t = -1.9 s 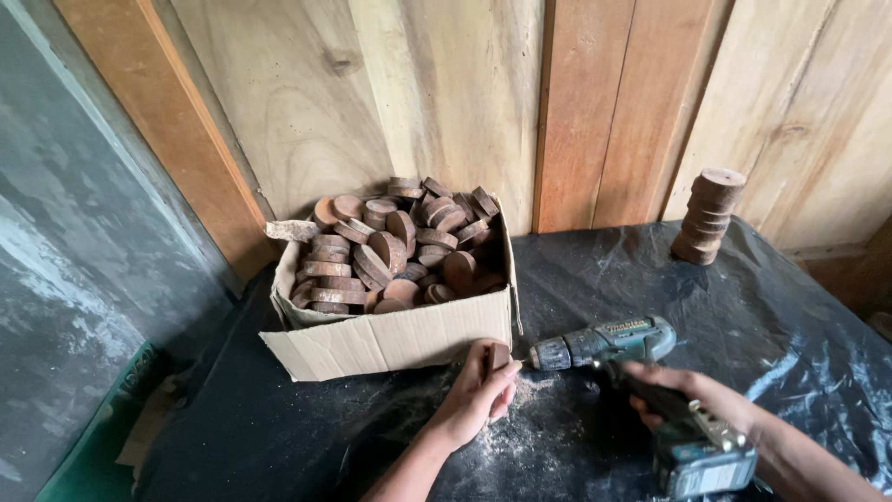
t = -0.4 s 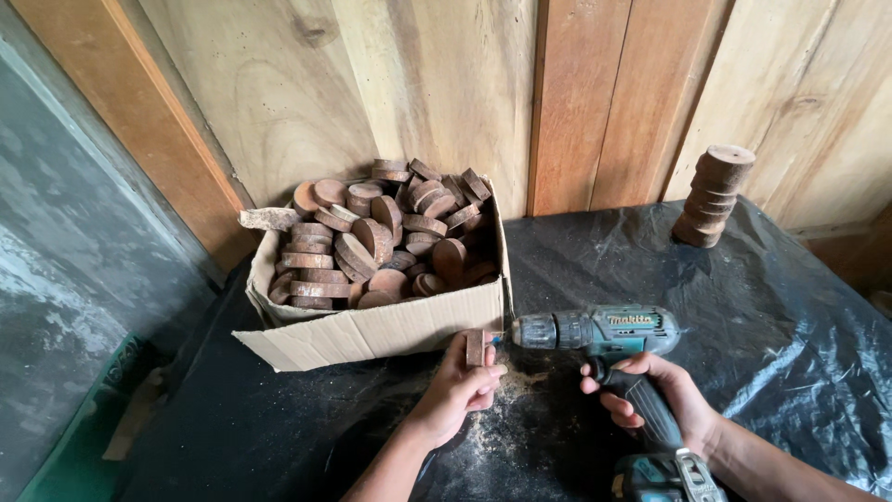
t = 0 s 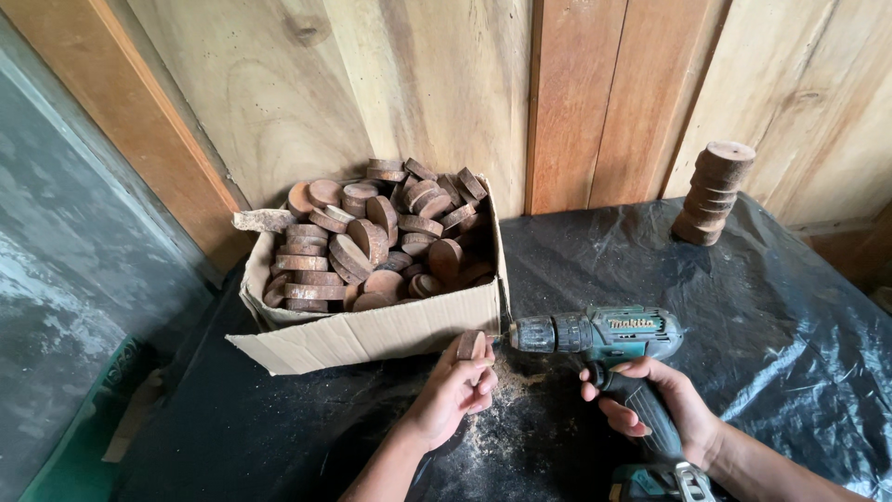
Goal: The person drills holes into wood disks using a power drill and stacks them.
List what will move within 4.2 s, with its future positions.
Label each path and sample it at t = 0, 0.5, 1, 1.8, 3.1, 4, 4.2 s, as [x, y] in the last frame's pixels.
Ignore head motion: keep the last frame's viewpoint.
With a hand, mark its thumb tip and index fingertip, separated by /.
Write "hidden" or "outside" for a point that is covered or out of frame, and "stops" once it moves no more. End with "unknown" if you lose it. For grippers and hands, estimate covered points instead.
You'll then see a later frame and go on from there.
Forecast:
left hand: [490, 364]/[490, 355] [487, 353]/[487, 357] [468, 337]/[500, 368] [496, 385]/[501, 348] [503, 376]/[495, 343] [502, 373]/[485, 331] [511, 372]/[483, 326]

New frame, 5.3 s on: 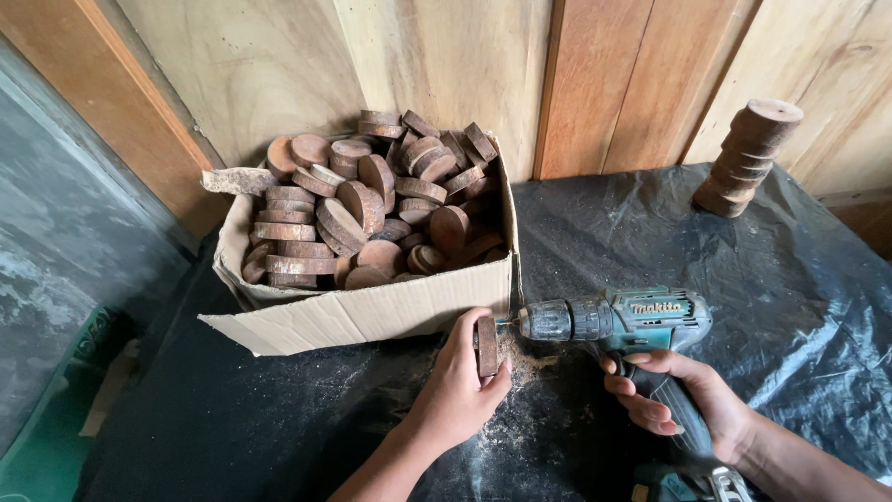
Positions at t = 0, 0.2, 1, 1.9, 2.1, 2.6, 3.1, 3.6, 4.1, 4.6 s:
left hand: [509, 361]/[493, 313] [515, 366]/[497, 325] [517, 371]/[499, 329] [523, 380]/[500, 326] [525, 381]/[501, 325] [526, 386]/[501, 318] [521, 378]/[507, 312] [513, 369]/[505, 325] stops
right hand: [636, 362]/[615, 372] [637, 363]/[616, 371] [637, 365]/[616, 373] [636, 365]/[616, 372] [636, 366]/[616, 373] [636, 366]/[615, 374] [635, 366]/[615, 375] [637, 368]/[615, 374] [638, 375]/[592, 376] [637, 374]/[610, 371]

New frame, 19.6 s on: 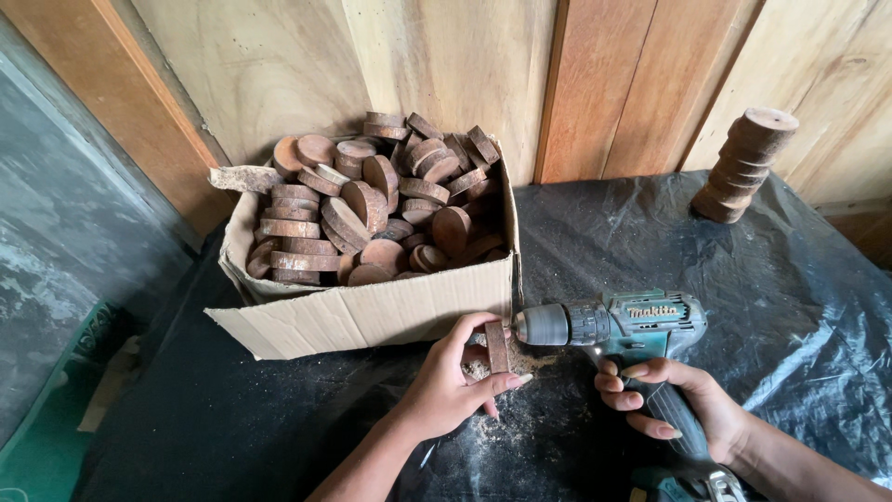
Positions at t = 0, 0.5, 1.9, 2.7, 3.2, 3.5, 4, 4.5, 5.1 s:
left hand: [519, 379]/[506, 327] [520, 374]/[506, 331] [525, 389]/[512, 330] [524, 391]/[510, 329] [523, 388]/[504, 300] [526, 389]/[511, 325] [519, 373]/[509, 329] stops

